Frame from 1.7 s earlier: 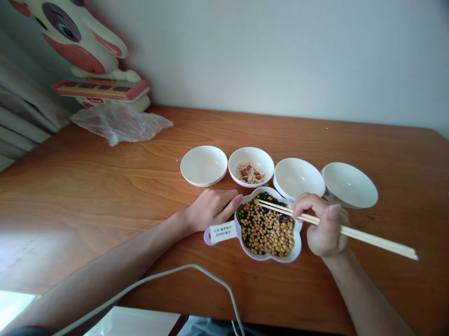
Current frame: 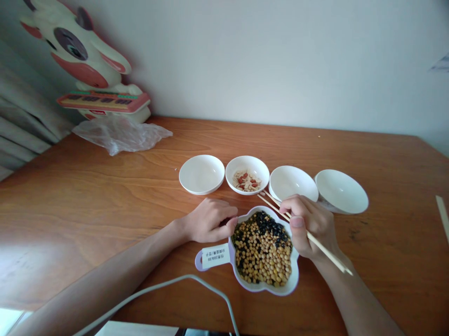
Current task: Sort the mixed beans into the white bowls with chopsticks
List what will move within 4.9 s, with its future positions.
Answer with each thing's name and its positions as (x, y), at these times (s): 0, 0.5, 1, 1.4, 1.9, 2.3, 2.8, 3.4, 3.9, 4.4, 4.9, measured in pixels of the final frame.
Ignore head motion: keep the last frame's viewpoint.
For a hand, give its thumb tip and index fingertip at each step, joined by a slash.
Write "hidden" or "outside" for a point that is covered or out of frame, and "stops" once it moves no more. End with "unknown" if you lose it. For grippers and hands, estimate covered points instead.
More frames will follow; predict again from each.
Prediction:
pair of wooden chopsticks: (306, 233) (321, 249) (323, 241) (320, 234) (318, 232) (323, 235) (324, 231) (352, 247) (353, 226) (359, 226) (353, 223)
purple flower-shaped bowl of mixed beans: (263, 250) (263, 250) (263, 250) (264, 250) (264, 251) (264, 250) (264, 250) (263, 250) (264, 250) (264, 249) (263, 233)
left hand: (237, 221)/(226, 227) (237, 222)/(227, 227) (237, 221)/(227, 226) (237, 222)/(226, 227) (238, 222)/(227, 227) (238, 221)/(227, 227) (238, 221)/(228, 227) (238, 221)/(227, 227) (238, 221)/(227, 227) (239, 220)/(228, 226) (238, 209)/(226, 218)
right hand: (292, 216)/(283, 218) (305, 232)/(291, 227) (312, 224)/(293, 225) (308, 214)/(290, 221) (304, 211)/(288, 219) (314, 217)/(292, 222) (311, 208)/(291, 219) (398, 246)/(320, 233) (387, 216)/(315, 206) (398, 205)/(324, 218) (365, 199)/(313, 220)

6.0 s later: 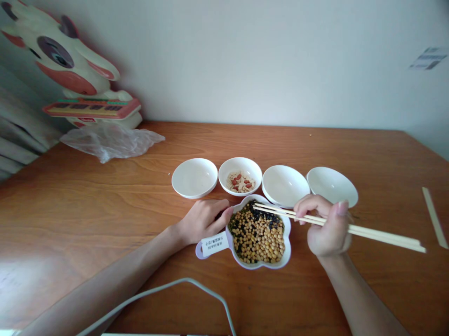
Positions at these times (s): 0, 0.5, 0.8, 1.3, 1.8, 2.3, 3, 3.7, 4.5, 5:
pair of wooden chopsticks: (338, 226) (358, 219) (346, 219) (332, 199) (324, 201) (333, 204) (332, 202) (327, 203) (341, 192) (333, 217)
right hand: (345, 204)/(299, 221) (420, 204)/(342, 218) (367, 192)/(304, 209) (345, 177)/(329, 198) (331, 179)/(322, 204) (347, 175)/(322, 206) (341, 176)/(323, 205) (339, 174)/(330, 204) (342, 165)/(310, 198) (328, 196)/(304, 218)

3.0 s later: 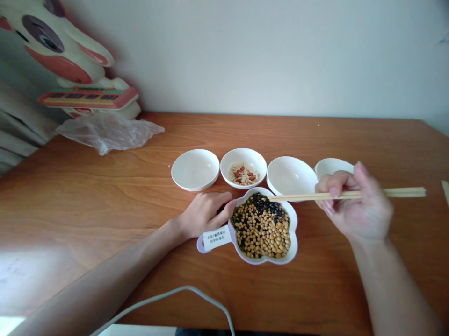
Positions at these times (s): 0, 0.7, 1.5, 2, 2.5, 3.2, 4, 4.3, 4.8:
pair of wooden chopsticks: (347, 195) (340, 196) (362, 183) (349, 212) (349, 226) (348, 225) (341, 226) (335, 225) (361, 227)
right hand: (359, 165)/(337, 199) (357, 163)/(345, 197) (364, 151)/(323, 191) (344, 188)/(315, 212) (334, 211)/(306, 226) (358, 209)/(300, 223) (339, 206)/(297, 224) (328, 204)/(294, 223) (386, 209)/(317, 224)

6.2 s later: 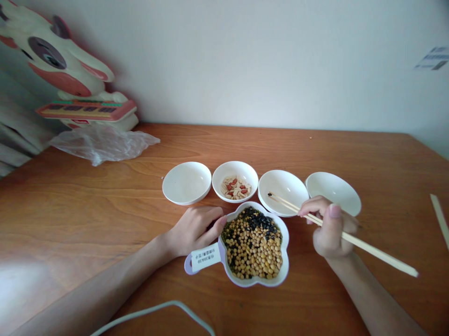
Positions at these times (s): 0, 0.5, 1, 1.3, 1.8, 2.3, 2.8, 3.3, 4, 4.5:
pair of wooden chopsticks: (343, 235) (338, 234) (350, 235) (344, 241) (347, 241) (341, 245) (344, 243) (352, 245) (348, 248) (363, 234)
right hand: (332, 210)/(301, 217) (326, 209)/(298, 217) (376, 214)/(315, 231) (350, 220)/(302, 236) (355, 218)/(303, 236) (350, 225)/(299, 239) (349, 222)/(301, 238) (366, 226)/(307, 240) (354, 225)/(300, 240) (407, 212)/(335, 232)

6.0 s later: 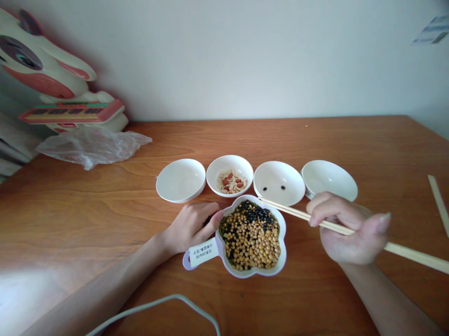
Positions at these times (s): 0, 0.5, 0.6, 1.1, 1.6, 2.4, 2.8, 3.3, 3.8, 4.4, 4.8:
pair of wooden chopsticks: (353, 233) (327, 238) (328, 238) (337, 240) (350, 227) (340, 232) (349, 238) (358, 213) (359, 217) (358, 217) (354, 231)
black bean: hidden hidden hidden hidden hidden hidden hidden (276, 186) (275, 185) (268, 197) (268, 197)
right hand: (384, 216)/(312, 230) (330, 223)/(289, 242) (331, 223)/(289, 242) (343, 225)/(295, 244) (395, 206)/(321, 231) (340, 211)/(296, 230) (357, 217)/(301, 233) outside/(349, 216) (442, 207)/(335, 215) (421, 198)/(332, 214) (382, 210)/(313, 226)

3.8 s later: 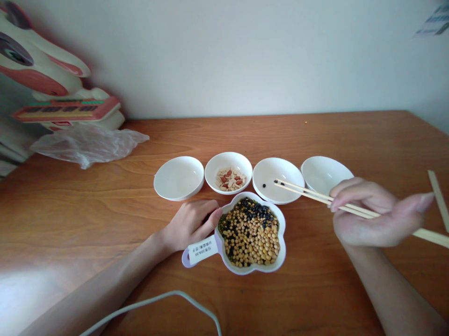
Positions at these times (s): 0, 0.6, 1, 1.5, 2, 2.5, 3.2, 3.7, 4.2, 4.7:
pair of wooden chopsticks: (361, 212) (360, 212) (356, 226) (339, 231) (337, 231) (338, 230) (348, 228) (352, 217) (350, 223) (327, 234)
black bean: (276, 181) (269, 193) stops
black bean: hidden hidden hidden hidden hidden hidden (258, 199) (267, 186) (266, 178) (266, 178)
right hand: (447, 200)/(337, 211) (425, 192)/(334, 209) (386, 204)/(314, 222) (338, 214)/(294, 230) (328, 211)/(291, 229) (338, 210)/(293, 228) (379, 210)/(310, 225) (400, 197)/(322, 213) (384, 201)/(315, 219) (325, 221)/(285, 230)

